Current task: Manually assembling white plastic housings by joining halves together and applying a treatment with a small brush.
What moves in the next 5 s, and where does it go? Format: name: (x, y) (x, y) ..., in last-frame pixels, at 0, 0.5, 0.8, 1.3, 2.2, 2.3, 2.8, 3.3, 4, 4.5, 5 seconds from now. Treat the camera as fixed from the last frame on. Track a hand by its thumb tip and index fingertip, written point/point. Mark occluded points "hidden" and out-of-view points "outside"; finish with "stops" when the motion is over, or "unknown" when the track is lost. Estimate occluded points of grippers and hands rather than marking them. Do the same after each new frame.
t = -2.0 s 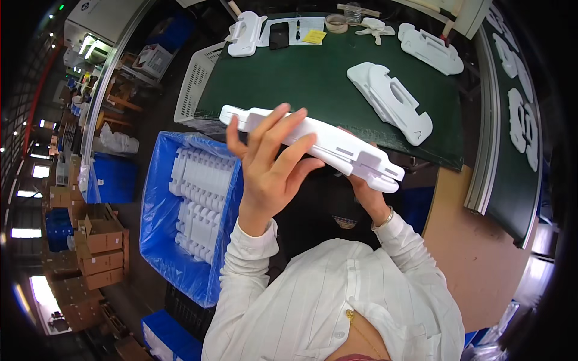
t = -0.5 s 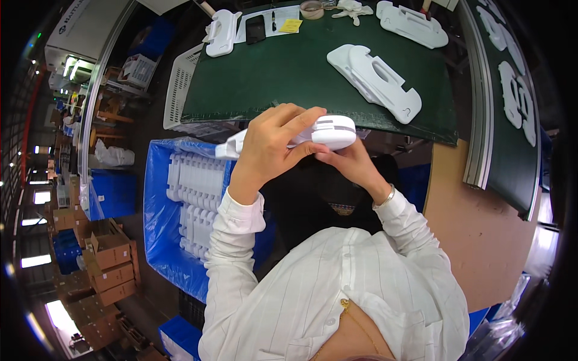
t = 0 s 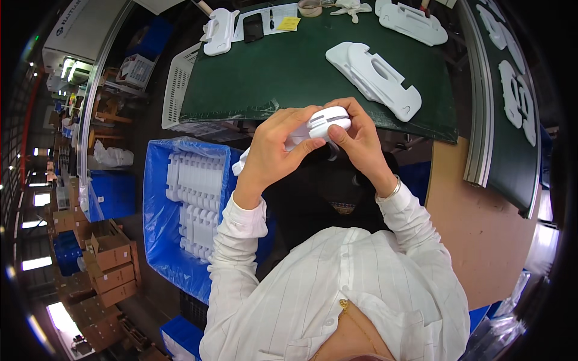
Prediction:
white plastic housing with handle: (296, 137) (294, 133) (290, 136) (303, 124) (302, 140) (300, 140) (306, 131) (285, 93) (270, 85) (278, 82) (277, 79)
small wrapped brush: outside outside outside outside outside outside outside outside (300, 59) (301, 50) (308, 62)
left hand: (322, 140)/(317, 111) (318, 136)/(315, 110) (319, 132)/(317, 110) (265, 87)/(277, 76) (266, 130)/(284, 134) (252, 122)/(285, 131) (249, 116)/(285, 118) (246, 89)/(269, 85) (229, 85)/(254, 84) (236, 80)/(263, 81) (239, 77)/(262, 76)
right hand: (330, 128)/(327, 110) (331, 128)/(326, 107) (326, 125)/(325, 107) (307, 127)/(322, 90) (368, 80)/(357, 85) (369, 85)/(357, 95) (325, 75)/(327, 57) (324, 5)/outside (341, 63)/(341, 63) (342, 59)/(343, 58) (345, 69)/(346, 69)

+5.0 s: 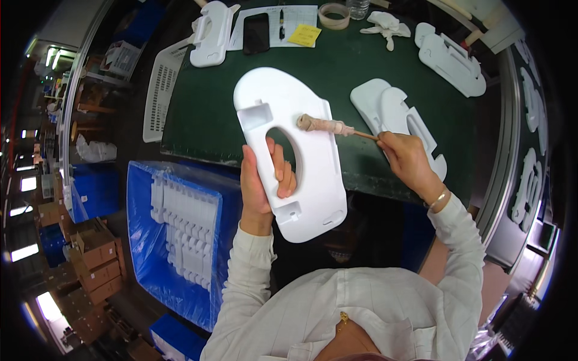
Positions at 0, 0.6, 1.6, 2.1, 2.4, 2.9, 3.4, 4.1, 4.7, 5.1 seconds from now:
white plastic housing with handle: (293, 155) (300, 140) (272, 256) (271, 302) (280, 297) (283, 293) (280, 293) (322, 253) (381, 238) (391, 245)
small wrapped brush: (337, 128) (342, 15) hidden hidden hidden hidden hidden hidden hidden hidden
left hand: (238, 145)/(271, 149) (246, 130)/(281, 131) (221, 247)/(260, 218) (230, 308)/(261, 261) (243, 307)/(266, 259) (235, 302)/(258, 254) (238, 312)/(249, 258) (294, 253)/(342, 245) (352, 290)/(342, 272) (349, 288)/(349, 278)
right hand: (381, 141)/(382, 142) (360, 26)/(359, 26) (364, 254)/(361, 249) (324, 328)/(316, 314) (318, 319)/(315, 308) (320, 306)/(331, 308) (321, 302)/(339, 300) (349, 240)/(323, 227) (372, 237)/(354, 206) (366, 242)/(356, 203)

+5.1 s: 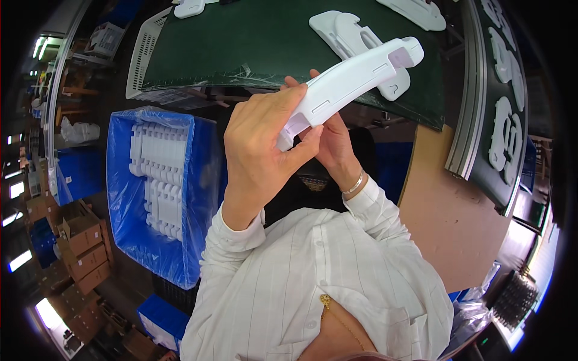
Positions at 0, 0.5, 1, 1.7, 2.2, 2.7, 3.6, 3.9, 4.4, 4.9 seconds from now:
white plastic housing with handle: (348, 86) (305, 64) (238, 36) (253, 51) (284, 72) (297, 88) (295, 113) (425, 174) (450, 259) (461, 259)
left hand: (309, 127)/(301, 89) (282, 105)/(266, 78) (234, 91)/(208, 69) (231, 91)/(212, 74) (256, 102)/(260, 89) (258, 115)/(278, 97) (265, 121)/(283, 106) (403, 197)/(413, 179) (397, 190)/(401, 192) (367, 155)/(371, 159)
right hand: (325, 98)/(311, 73) (307, 99)/(291, 94) (280, 126)/(270, 125) (282, 123)/(271, 124) (323, 113)/(297, 112) (332, 118)/(300, 113) (328, 141)/(330, 127) (403, 207)/(416, 198) (438, 272)/(448, 270) (472, 236)/(486, 237)

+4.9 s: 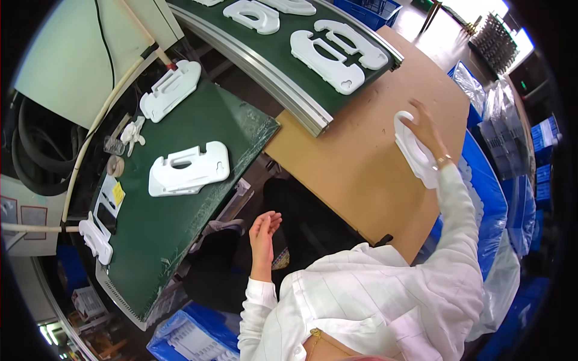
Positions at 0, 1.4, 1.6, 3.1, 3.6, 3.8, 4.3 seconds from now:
white plastic housing with handle: (416, 150) hidden (410, 127) hidden hidden hidden hidden
white housing half with oval opening: (325, 61) (204, 64) (204, 121) (201, 132) stops
ribbed white housing half: (253, 15) (253, 15) (253, 15) hidden (199, 288) (207, 293) (207, 295)
narrow white housing cover half: (354, 42) (354, 42) (354, 42) hidden (170, 267) (177, 269) (183, 219)
left hand: (268, 217)/(274, 213) (273, 200)/(281, 199) (276, 205)/(283, 202) (234, 211)/(239, 207) (201, 277)/(202, 271) (206, 284)/(209, 278) (200, 292)/(201, 276)
right hand: (403, 120)/(412, 101) (233, 87)/(230, 56) (219, 145)/(213, 124) (236, 14)/(236, 5) (203, 271)/(201, 266) (208, 268)/(208, 270) (205, 227)/(200, 225)

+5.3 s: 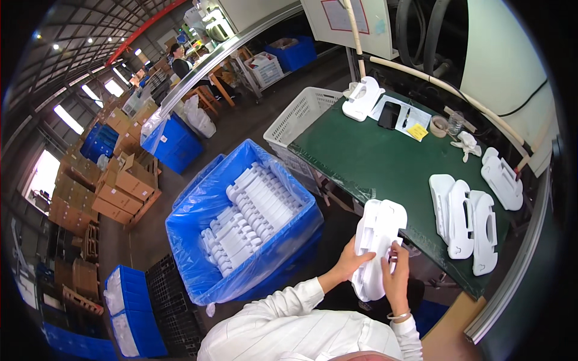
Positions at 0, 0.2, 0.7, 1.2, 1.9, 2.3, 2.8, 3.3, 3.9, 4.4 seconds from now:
ribbed white housing half: (370, 250) (369, 250) (373, 249) (369, 249) (372, 238) (376, 237) (378, 234) (374, 232) (380, 231) (379, 236)
narrow white housing cover half: (387, 244) (385, 244) (385, 240) (380, 241) (407, 233) (386, 233) (387, 231) (391, 234) (400, 235) (397, 240)
left hand: (374, 255)/(371, 235) (373, 256)/(370, 235) (375, 255)/(371, 235) (370, 252)/(367, 233) (361, 227)/(370, 223) (369, 224)/(378, 224) (372, 222)/(379, 217) (373, 219)/(384, 218) (379, 220)/(389, 217) (384, 221)/(392, 218)
right hand: (386, 261)/(394, 245) (376, 265)/(389, 246) (367, 267)/(392, 238) (363, 262)/(388, 236) (394, 252)/(418, 218) (372, 252)/(395, 223) (373, 250)/(396, 221) (385, 243)/(403, 221) (388, 243)/(410, 221) (394, 241)/(407, 223)

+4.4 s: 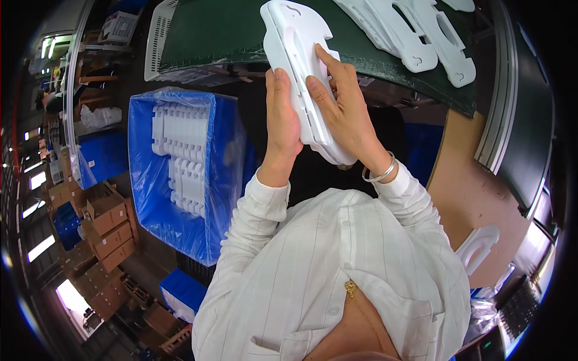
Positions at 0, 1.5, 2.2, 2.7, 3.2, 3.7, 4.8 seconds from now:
ribbed white housing half: (296, 86) (282, 68) (287, 100) (284, 110) (284, 112) (287, 110) (293, 110)
narrow white housing cover half: (312, 79) (287, 51) (293, 85) (290, 95) (290, 99) (293, 96) (300, 98)
left hand: (275, 68)/(292, 57) (197, 78)/(222, 49) (182, 75)/(204, 64) (153, 67)/(196, 55) (147, 63)/(203, 65) (148, 59)/(202, 71) (205, 60)/(240, 66)
right hand: (310, 83)/(316, 50) (320, 111)/(337, 80) (335, 119)/(333, 106) (330, 127)/(331, 98) (336, 123)/(331, 97) (335, 119)/(330, 93) (329, 117)/(328, 94)

